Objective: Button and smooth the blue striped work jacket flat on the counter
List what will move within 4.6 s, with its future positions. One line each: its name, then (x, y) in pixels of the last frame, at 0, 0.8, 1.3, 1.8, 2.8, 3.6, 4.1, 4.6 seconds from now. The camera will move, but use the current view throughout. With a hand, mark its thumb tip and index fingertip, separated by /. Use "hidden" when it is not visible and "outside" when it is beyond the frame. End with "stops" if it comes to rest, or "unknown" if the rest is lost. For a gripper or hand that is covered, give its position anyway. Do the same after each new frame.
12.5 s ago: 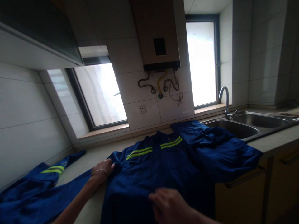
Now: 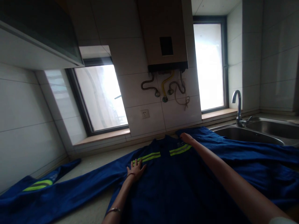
blue work jacket with yellow stripes: (171, 180) (171, 179) (171, 181) (171, 183) (176, 193) (176, 202) (180, 199) (176, 196)
left hand: (146, 164)/(141, 159) (145, 163)/(141, 160) (145, 163)/(142, 159) (158, 167)/(156, 159) (158, 180)/(159, 176) outside outside unknown
right hand: (182, 139)/(181, 139) (186, 134)/(185, 132) (181, 135)/(181, 134) (162, 160)/(164, 153) (187, 162)/(186, 154) (163, 173)/(163, 171) (175, 163)/(176, 163) (180, 163)/(177, 156)

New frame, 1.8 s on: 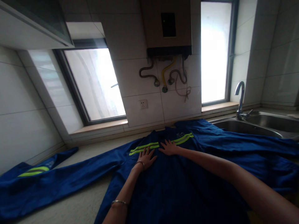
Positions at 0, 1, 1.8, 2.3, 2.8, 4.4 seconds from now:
blue work jacket with yellow stripes: (168, 172) (173, 181) (173, 190) (176, 187) (173, 183) (187, 213)
left hand: (156, 156)/(154, 149) (155, 169)/(156, 165) outside/(187, 218) outside unknown
right hand: (159, 150)/(162, 143) (185, 152)/(184, 144) (160, 162)/(160, 161) (173, 153)/(174, 153) (178, 152)/(175, 147) outside

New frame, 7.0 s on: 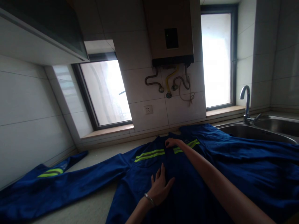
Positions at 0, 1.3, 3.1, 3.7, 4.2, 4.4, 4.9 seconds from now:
left hand: (174, 178)/(163, 164) (172, 190)/(170, 173) (172, 189)/(170, 173) (172, 190)/(170, 173) (173, 190)/(170, 173) (173, 189)/(170, 174) (179, 189)/(171, 170)
right hand: (168, 148)/(166, 147) (169, 139)/(167, 138) stops

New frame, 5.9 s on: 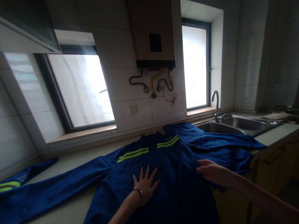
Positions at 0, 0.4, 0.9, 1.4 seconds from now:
right hand: (199, 171)/(191, 163) (208, 203)/(194, 169) (235, 213)/(225, 208) (233, 194)/(233, 198)

